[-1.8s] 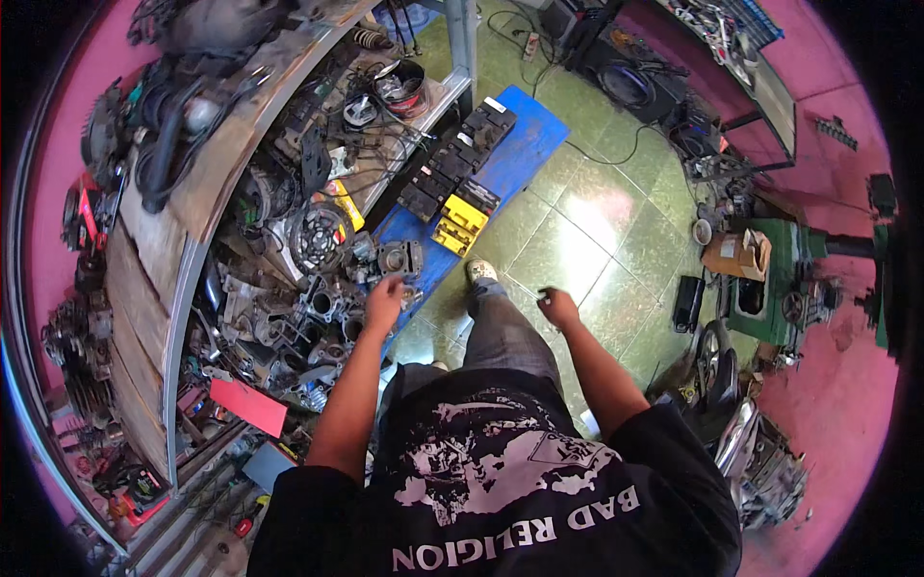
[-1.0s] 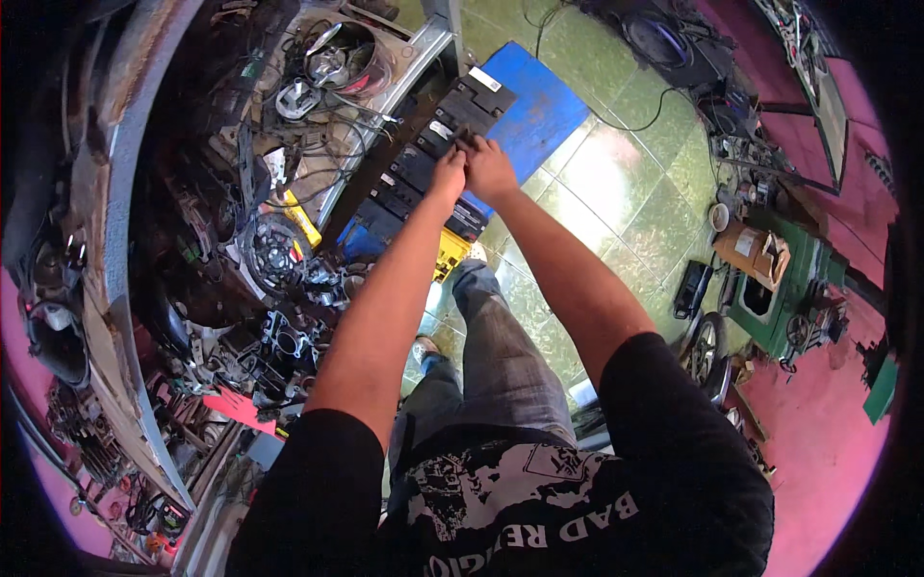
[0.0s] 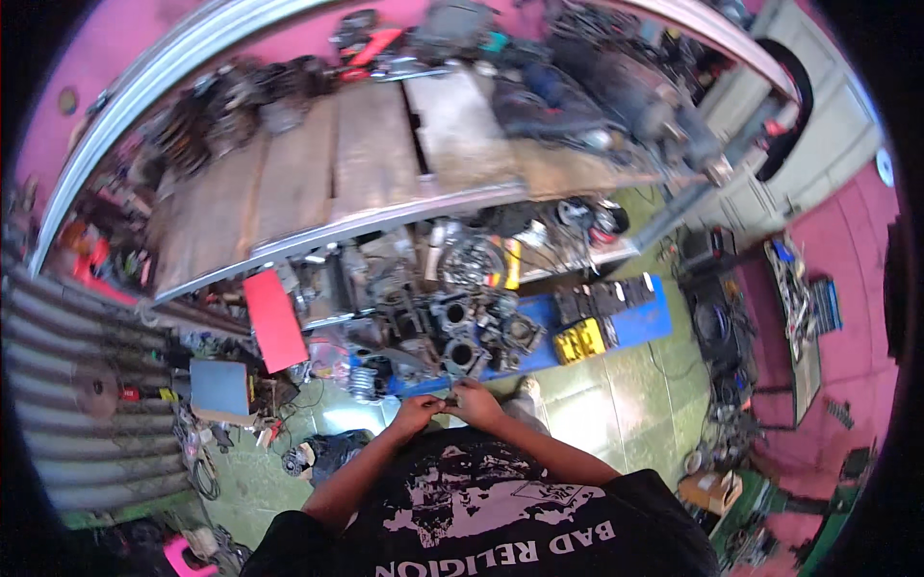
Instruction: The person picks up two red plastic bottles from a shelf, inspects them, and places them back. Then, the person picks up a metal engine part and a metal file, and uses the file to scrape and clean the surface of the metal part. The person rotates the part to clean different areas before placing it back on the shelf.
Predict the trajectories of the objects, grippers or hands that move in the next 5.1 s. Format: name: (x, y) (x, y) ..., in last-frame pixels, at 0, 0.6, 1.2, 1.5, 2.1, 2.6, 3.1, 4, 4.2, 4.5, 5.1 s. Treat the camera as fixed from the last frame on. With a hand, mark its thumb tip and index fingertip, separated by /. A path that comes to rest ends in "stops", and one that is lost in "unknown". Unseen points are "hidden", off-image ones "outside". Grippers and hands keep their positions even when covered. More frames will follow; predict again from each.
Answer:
red plastic oil bottle: (90, 274) (90, 274) (90, 274) (90, 274) (90, 274) (90, 274) (90, 274) (100, 277) (110, 267) (108, 279) (137, 299)
dark grey oil bottle with red cap: (118, 265) (118, 265) (118, 265) (118, 265) (118, 265) (121, 267) (137, 257) (142, 251) stops
small dirty grey rag: (448, 402) (352, 415) (291, 371) (223, 303) (215, 243) (215, 240) (215, 240) (228, 237) (226, 240) (226, 249) (221, 271)
left hand: (444, 403)/(443, 405) (360, 418)/(355, 413) (297, 378)/(297, 378) (232, 346)/(235, 345) (167, 336)/(150, 314) (170, 303)/(136, 294) (182, 294)/(151, 282) (146, 285)/(119, 291) (150, 274)/(133, 282) (148, 287)/(132, 290) (192, 327)/(178, 309)
right hand: (445, 408)/(452, 398) (362, 415)/(364, 408) (300, 368)/(298, 365) (227, 309)/(218, 290) (218, 271)/(222, 243) (143, 299)/(153, 235) (162, 283)/(169, 212) (236, 246)/(235, 226) (235, 247)/(235, 231) (240, 257)/(237, 243) (237, 272)/(231, 263)

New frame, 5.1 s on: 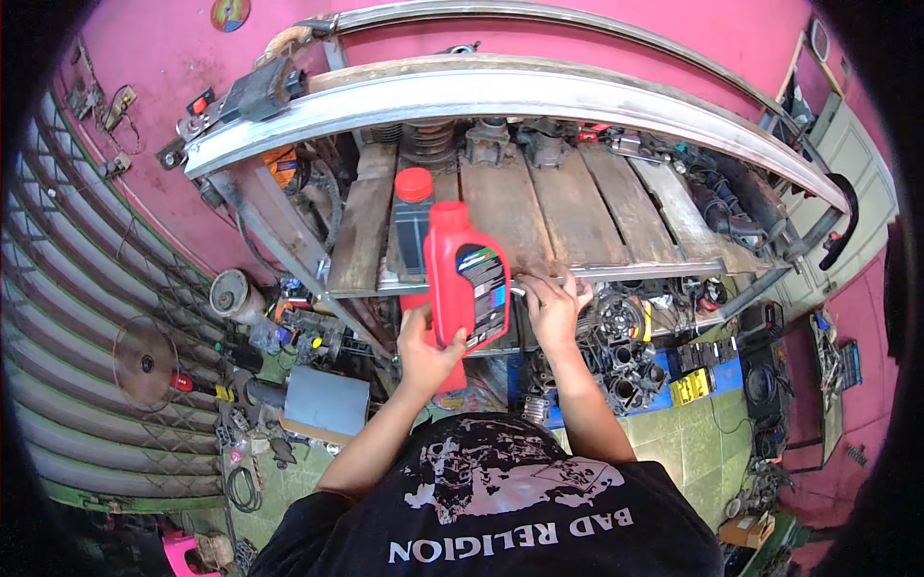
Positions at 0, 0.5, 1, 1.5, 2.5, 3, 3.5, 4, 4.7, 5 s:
red plastic oil bottle: (465, 281) (536, 215) (527, 208) stops
small dirty grey rag: (528, 280) (564, 198) (528, 187) (522, 191) (537, 218) (538, 247) (531, 272) (541, 251) (534, 166) (532, 239)
left hand: (463, 332)/(440, 308) (518, 244)/(510, 235) (513, 246)/(502, 227) (514, 245)/(501, 225) (514, 248)/(506, 230) (509, 246)/(500, 225) (516, 247)/(504, 228) (510, 249)/(504, 229) (515, 247)/(506, 228) (520, 253)/(510, 232)
right hand: (527, 285)/(524, 275) (558, 211)/(560, 196) (517, 199)/(513, 183) (514, 202)/(510, 187) (530, 226)/(529, 212) (531, 253)/(530, 240) (527, 277)/(529, 266) (534, 259)/(540, 252) (528, 179)/(522, 162) (526, 253)/(521, 237)

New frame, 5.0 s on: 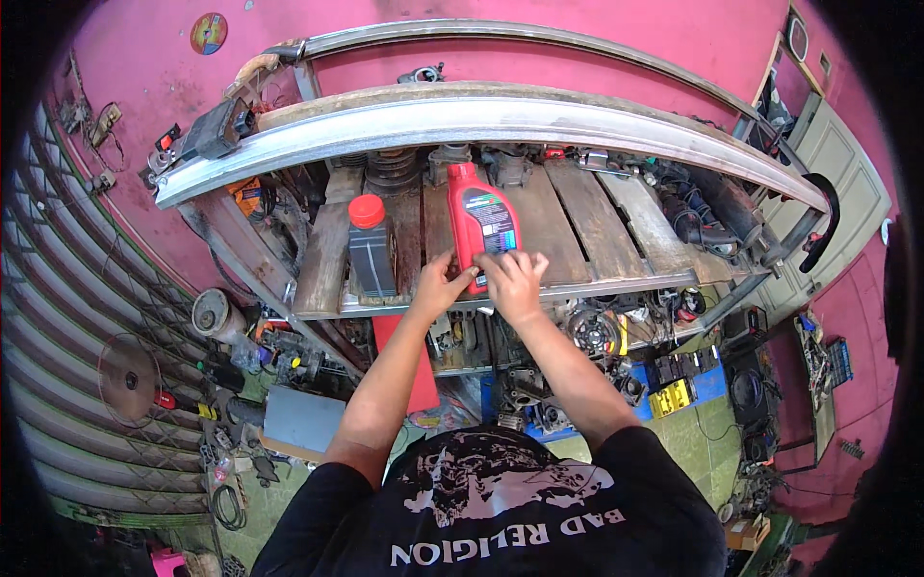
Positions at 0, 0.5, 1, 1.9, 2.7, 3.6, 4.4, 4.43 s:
small dirty grey rag: (488, 260) (509, 214) (541, 285) (482, 289) (487, 268) (487, 285) (503, 253) (502, 251)
left hand: (478, 273)/(470, 252) (478, 272)/(469, 248) (467, 267)/(453, 232) (477, 176)/(465, 160) stops
right hand: (485, 272)/(479, 257) (509, 226)/(504, 209) (535, 288)/(538, 279) (480, 301)/(476, 289) (493, 277)/(480, 267) (492, 290)/(482, 280) (505, 260)/(503, 253) (505, 262)/(503, 255)

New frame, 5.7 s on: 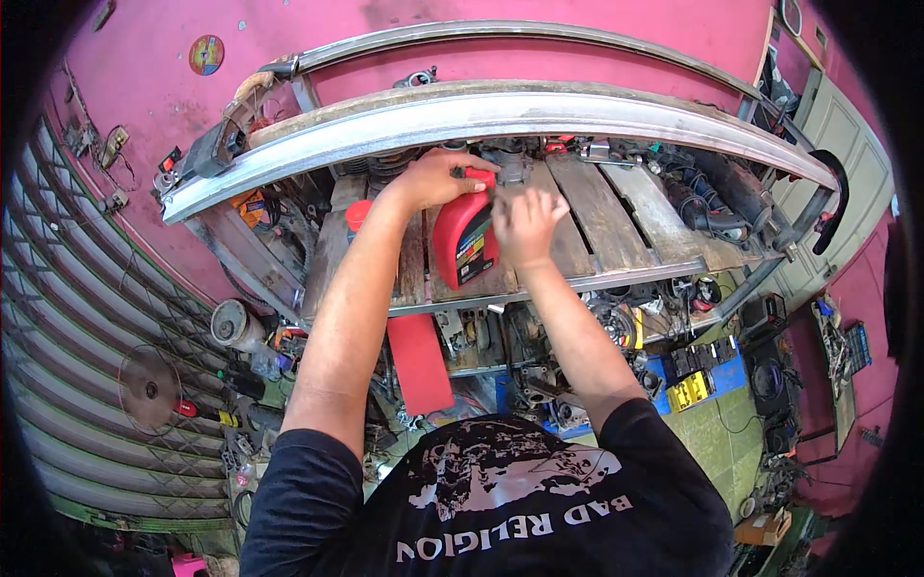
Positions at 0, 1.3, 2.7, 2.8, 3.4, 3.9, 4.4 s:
red plastic oil bottle: (466, 231) (464, 228) (470, 226) (469, 226) (469, 245) (476, 221) (442, 243)
small dirty grey rag: (505, 198) (471, 221) (497, 262) (505, 268) (486, 276) (496, 243) (467, 236)
left hand: (483, 188)/(495, 170) (480, 190)/(500, 172) (494, 203)/(498, 168) (489, 213)/(494, 167) (475, 213)/(477, 195) (486, 232)/(461, 209) (467, 289)/(432, 279)
right hand: (497, 206)/(503, 199) (469, 236)/(466, 222) (499, 266)/(495, 257) (506, 263)/(504, 255) (479, 277)/(481, 267) (491, 254)/(492, 245) (470, 241)/(470, 229)

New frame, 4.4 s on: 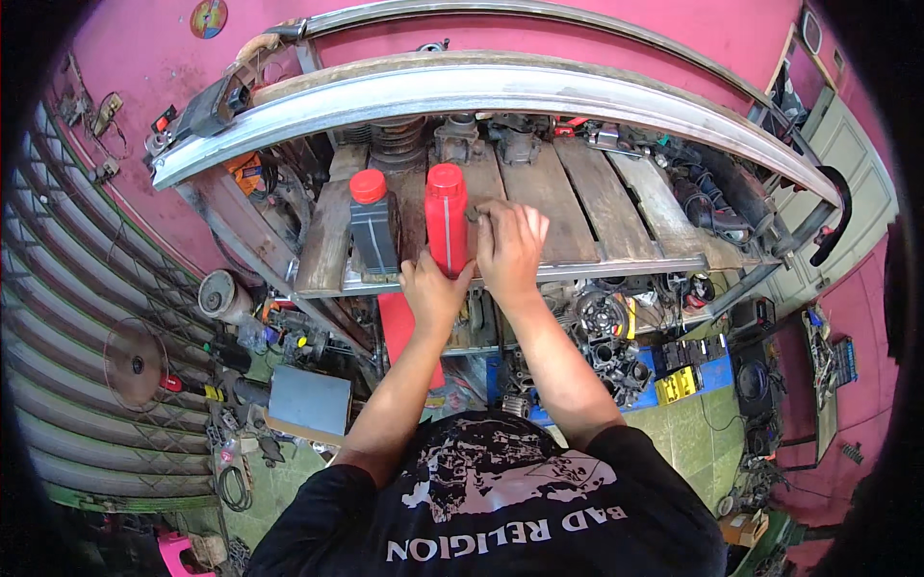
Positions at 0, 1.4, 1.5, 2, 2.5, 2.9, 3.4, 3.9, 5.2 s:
red plastic oil bottle: (446, 219) (459, 214) (459, 216) (453, 225) (470, 208) (480, 197) (473, 197) (464, 205) (468, 208)
small dirty grey rag: (478, 213) (455, 273) (465, 240) (436, 175) (473, 177) (517, 180) (477, 149) hidden (552, 237)
left hand: (469, 268)/(433, 255) (466, 275)/(439, 263) (470, 272)/(439, 262) (472, 266)/(436, 262) (484, 243)/(441, 219) (490, 223)/(462, 206) (488, 221)/(453, 205) (482, 219)/(446, 204) (460, 193)/(438, 197)
right hand: (480, 218)/(482, 206) (465, 280)/(456, 264) (470, 252)/(463, 236) (448, 178)/(437, 171) (486, 185)/(480, 177) (519, 183)/(521, 173) (472, 148)/(469, 151) (453, 164)/(445, 161) (550, 234)/(549, 225)

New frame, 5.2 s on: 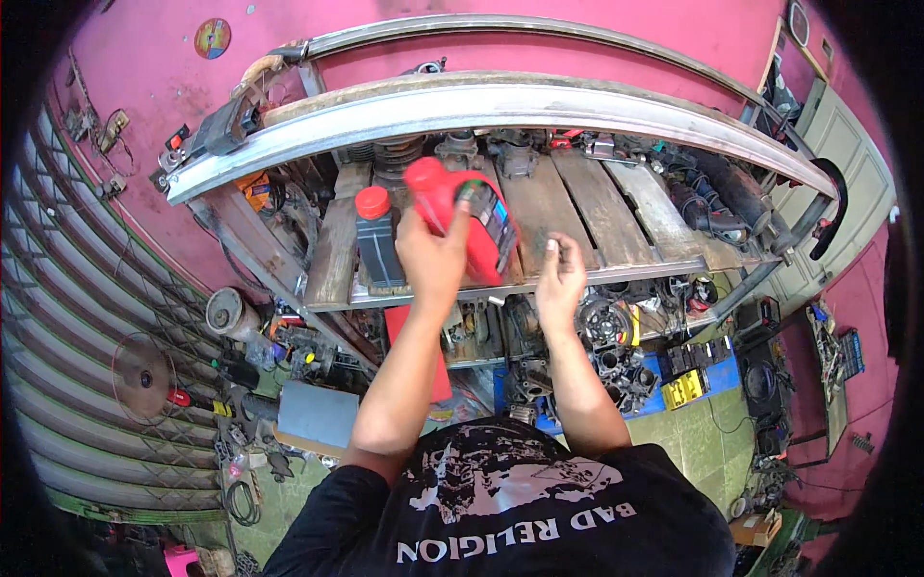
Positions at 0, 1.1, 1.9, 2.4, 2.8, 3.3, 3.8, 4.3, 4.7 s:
red plastic oil bottle: (466, 221) (393, 239) (283, 286) (293, 266) (295, 255) (291, 252) stops
dark grey oil bottle with red cap: (377, 239) (377, 239) (377, 239) (377, 239) (377, 239) (377, 239) (377, 239) (391, 237) (473, 234)
small dirty grey rag: (549, 245) (477, 331) (504, 262) (493, 249) (493, 249) (493, 249) (493, 249) (517, 257) (519, 236)
left hand: (458, 207)/(437, 212) (319, 253)/(339, 232) (281, 285)/(267, 293) (328, 270)/(290, 279) (317, 294)/(300, 296) (311, 295)/(297, 293) (406, 290)/(367, 265) (423, 276)/(395, 280) (465, 272)/(453, 261)
right hand: (547, 243)/(545, 234) (479, 320)/(475, 313) (502, 266)/(503, 253) (339, 316)/(342, 269) (328, 300)/(334, 262) (326, 298)/(333, 263) (449, 288)/(451, 275) (511, 269)/(501, 257) (520, 247)/(517, 234)

